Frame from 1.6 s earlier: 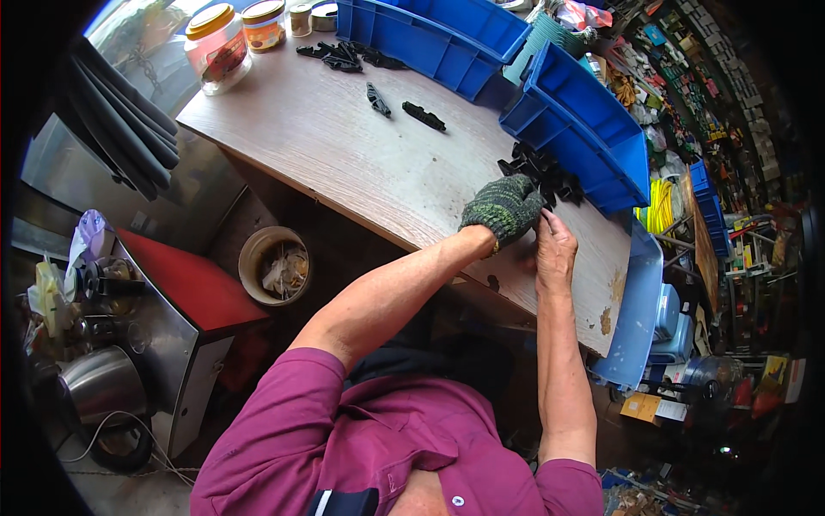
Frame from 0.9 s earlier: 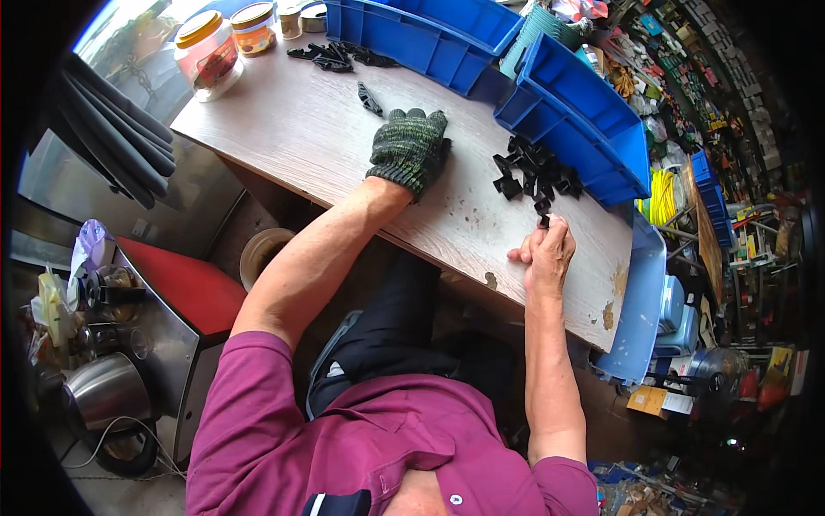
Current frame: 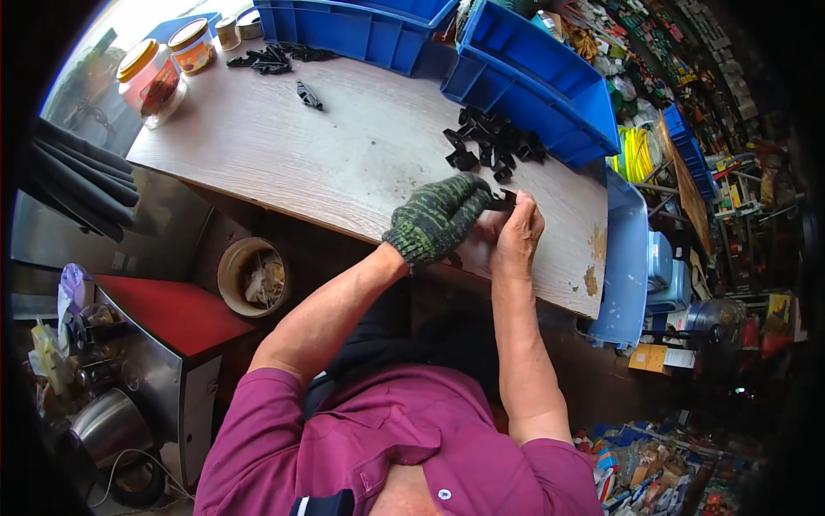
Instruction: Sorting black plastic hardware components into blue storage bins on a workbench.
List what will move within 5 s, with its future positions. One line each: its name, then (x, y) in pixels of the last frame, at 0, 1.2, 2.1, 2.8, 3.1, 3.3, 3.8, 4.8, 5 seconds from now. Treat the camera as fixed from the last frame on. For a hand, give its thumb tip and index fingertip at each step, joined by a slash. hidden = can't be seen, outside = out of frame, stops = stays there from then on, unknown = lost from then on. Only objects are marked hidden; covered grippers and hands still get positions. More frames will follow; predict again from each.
long black plastic piece: (309, 95) (309, 95) (309, 95) (309, 95) (309, 95) (309, 95) (355, 122) (471, 203) (475, 200)
small black plastic clip: hidden (504, 172) (509, 163) (491, 194) (472, 190) (474, 198) (479, 200) (491, 200) (491, 201)
left hand: (479, 204)/(482, 193) (445, 176)/(441, 155) (455, 187)/(453, 166) (479, 191)/(479, 169) (466, 167)/(466, 164) (415, 157)/(417, 135) (355, 107)/(364, 87) (460, 194)/(462, 192) (463, 194)/(466, 189)
right hand: (526, 191)/(508, 202) (549, 180)/(546, 195) (511, 166)/(515, 177) (495, 184)/(484, 195) (483, 181)/(471, 192) (485, 186)/(478, 203) (491, 190)/(480, 201) (509, 191)/(493, 208) (506, 192)/(494, 211)

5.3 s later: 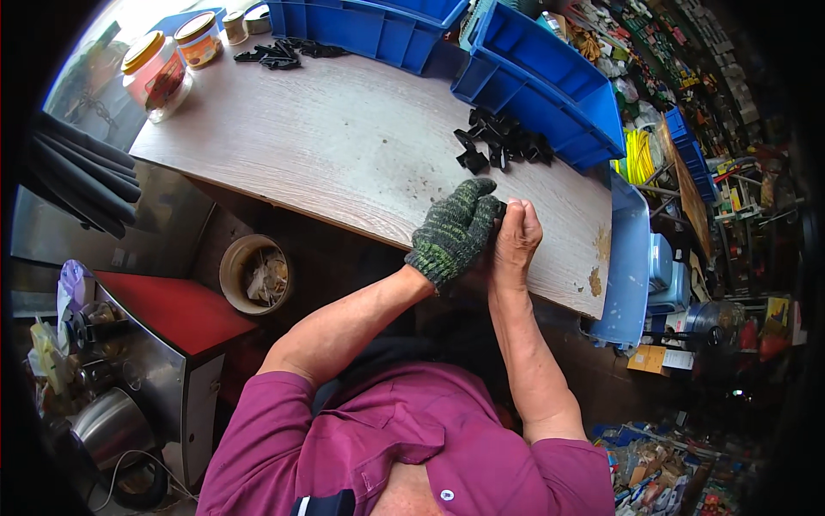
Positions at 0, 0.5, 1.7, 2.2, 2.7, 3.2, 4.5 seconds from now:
long black plastic piece: (499, 210) (596, 212) hidden hidden hidden hidden hidden
small black plastic clip: (504, 209) (601, 220) hidden hidden hidden hidden hidden
left hand: (489, 204)/(486, 185) (458, 194)/(452, 167) (475, 179)/(476, 163) (466, 166)/(463, 163) (474, 165)/(479, 175) (285, 48)/(264, 38) (363, 139)/(360, 129)
right hand: (515, 200)/(509, 221) (617, 207)/(605, 214) (484, 165)/(483, 172) (468, 166)/(471, 159) (485, 173)/(480, 185) (500, 175)/(486, 192) (507, 175)/(489, 189)

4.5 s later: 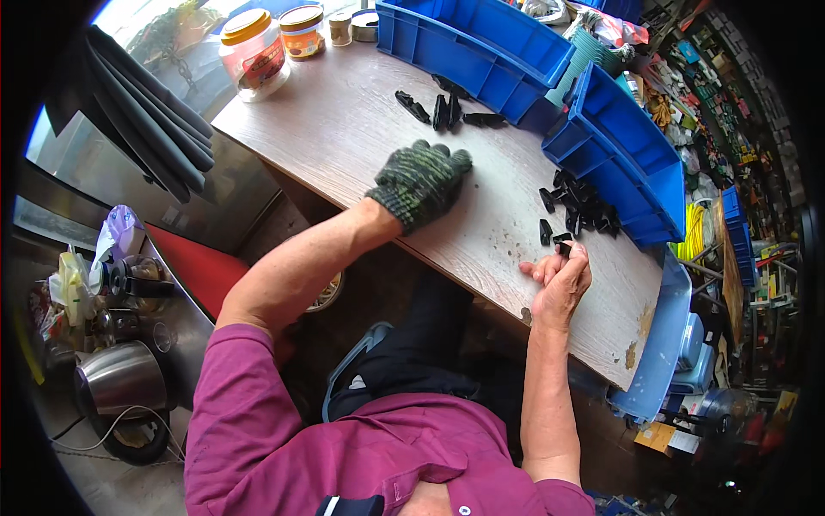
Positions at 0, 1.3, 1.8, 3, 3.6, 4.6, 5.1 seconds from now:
long black plastic piece: hidden (546, 256) (562, 262) hidden hidden hidden hidden
long black plastic piece: (412, 106) (412, 106) (412, 106) (412, 106) (412, 106) (456, 168) (560, 273)
small black plastic clip: (563, 244) (561, 257) (569, 262) hidden hidden hidden hidden
small black plastic clip: (545, 232) (545, 232) (545, 232) hidden hidden (574, 267) (573, 272)
left hand: (456, 177)/(454, 166) (534, 253)/(536, 242) (549, 254)/(553, 247) (554, 243)/(560, 236) (566, 270)/(562, 249) (442, 175)/(438, 168) (547, 270)/(550, 258)
right hand: (579, 243)/(560, 252) (580, 253)/(558, 252) (582, 255)/(567, 268) (573, 243)/(566, 249) (578, 248)/(566, 269) (590, 261)/(570, 285) (589, 268)/(567, 275)

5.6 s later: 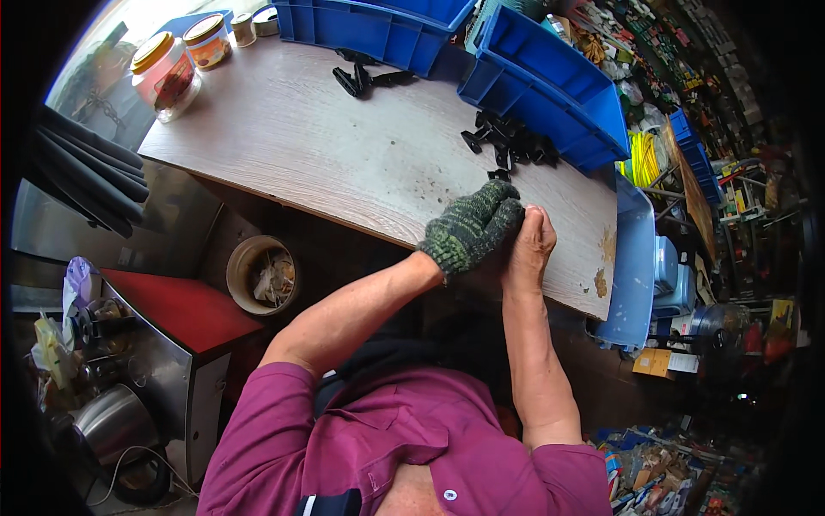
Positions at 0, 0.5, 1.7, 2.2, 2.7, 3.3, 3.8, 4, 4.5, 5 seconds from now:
long black plastic piece: (564, 220) (604, 227) hidden hidden hidden hidden hidden hidden hidden hidden
long black plastic piece: (346, 81) (346, 81) (346, 81) (359, 93) (373, 106) (499, 206) (524, 206) (533, 206) hidden hidden
small black plastic clip: (573, 222) (611, 234) hidden hidden hidden hidden hidden hidden hidden hidden
small black plastic clip: hidden hidden (501, 189) (511, 195) (516, 200) (510, 204) (536, 210) (545, 212) hidden hidden
left hand: (509, 214)/(510, 193) (465, 145)/(465, 142) (494, 204)/(496, 180) (351, 99)/(343, 87) (365, 111)/(360, 111) (486, 199)/(485, 192) (509, 213)/(507, 194) (496, 182)/(497, 171) (509, 182)/(512, 168) (513, 193)/(509, 180)
right hand: (533, 203)/(523, 220) (636, 231)/(625, 233) (508, 187)/(500, 206) (524, 184)/(508, 204) (531, 193)/(514, 211) (524, 197)/(509, 213) (531, 204)/(522, 222) (556, 203)/(543, 220) (569, 204)/(562, 208) (521, 193)/(511, 191)

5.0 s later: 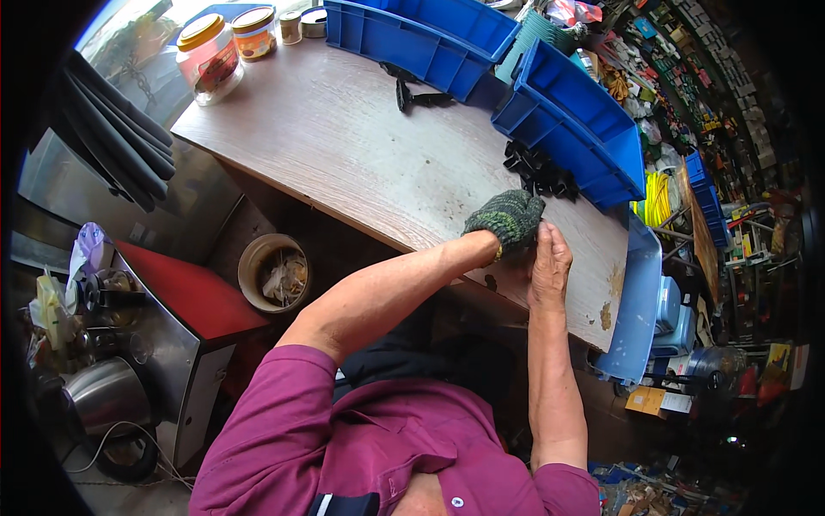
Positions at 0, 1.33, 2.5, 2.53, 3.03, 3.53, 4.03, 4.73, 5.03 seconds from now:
long black plastic piece: (404, 95) (403, 98) hidden hidden (598, 253) hidden hidden hidden hidden
long black plastic piece: (432, 99) (432, 99) (432, 99) (432, 99) (450, 130) (468, 163) (475, 172) (462, 172) (462, 172)
small black plastic clip: hidden (535, 238) hidden hidden (607, 261) hidden hidden hidden hidden
left hand: (533, 223)/(530, 210) (400, 97)/(392, 93) (543, 247)/(539, 223) (543, 247)/(540, 225) (445, 96)/(434, 93) (470, 156)/(469, 133) (480, 169)/(474, 148) (526, 230)/(528, 207) (519, 219)/(517, 201)
right hand: (542, 224)/(532, 221) (550, 227)/(538, 243) (562, 240)/(550, 257) (561, 241)/(551, 257) (619, 255)/(607, 263) (561, 212)/(559, 224) (532, 197)/(535, 204) (533, 226)/(526, 232) (528, 220)/(519, 229)

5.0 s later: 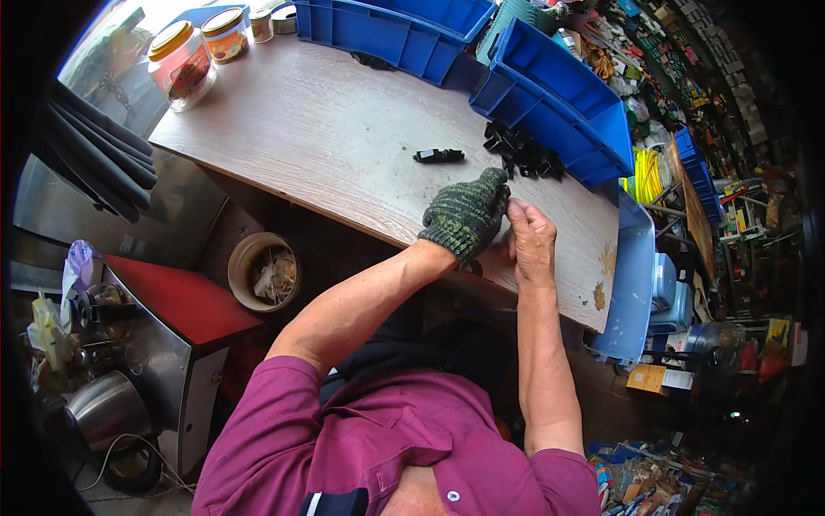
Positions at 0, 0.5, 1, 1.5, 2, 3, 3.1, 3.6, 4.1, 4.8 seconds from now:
long black plastic piece: (440, 156) (445, 155) (505, 216) (562, 220) (601, 224) hidden hidden hidden hidden hidden
long black plastic piece: (373, 61) (373, 61) (373, 61) (373, 61) (373, 61) (373, 61) (373, 61) (391, 69) (424, 103) (519, 219)
small black plastic clip: (507, 201) (508, 210) (518, 214) (571, 224) (608, 233) hidden hidden hidden hidden hidden
left hand: (501, 200)/(498, 182) (442, 157)/(433, 140) (492, 215)/(494, 202) (514, 222)/(515, 200) (492, 138)/(495, 134) (509, 209)/(510, 185) (500, 204)/(503, 178) (380, 78)/(387, 66) (421, 110)/(418, 104) (497, 222)/(506, 210)
right hand: (511, 201)/(502, 210) (520, 200)/(510, 218) (534, 206)/(521, 226) (537, 211)/(530, 232) (617, 231)/(602, 237) (539, 206)/(522, 219) (539, 208)/(521, 221) (544, 210)/(529, 236) (549, 215)/(531, 240) (542, 216)/(526, 229)

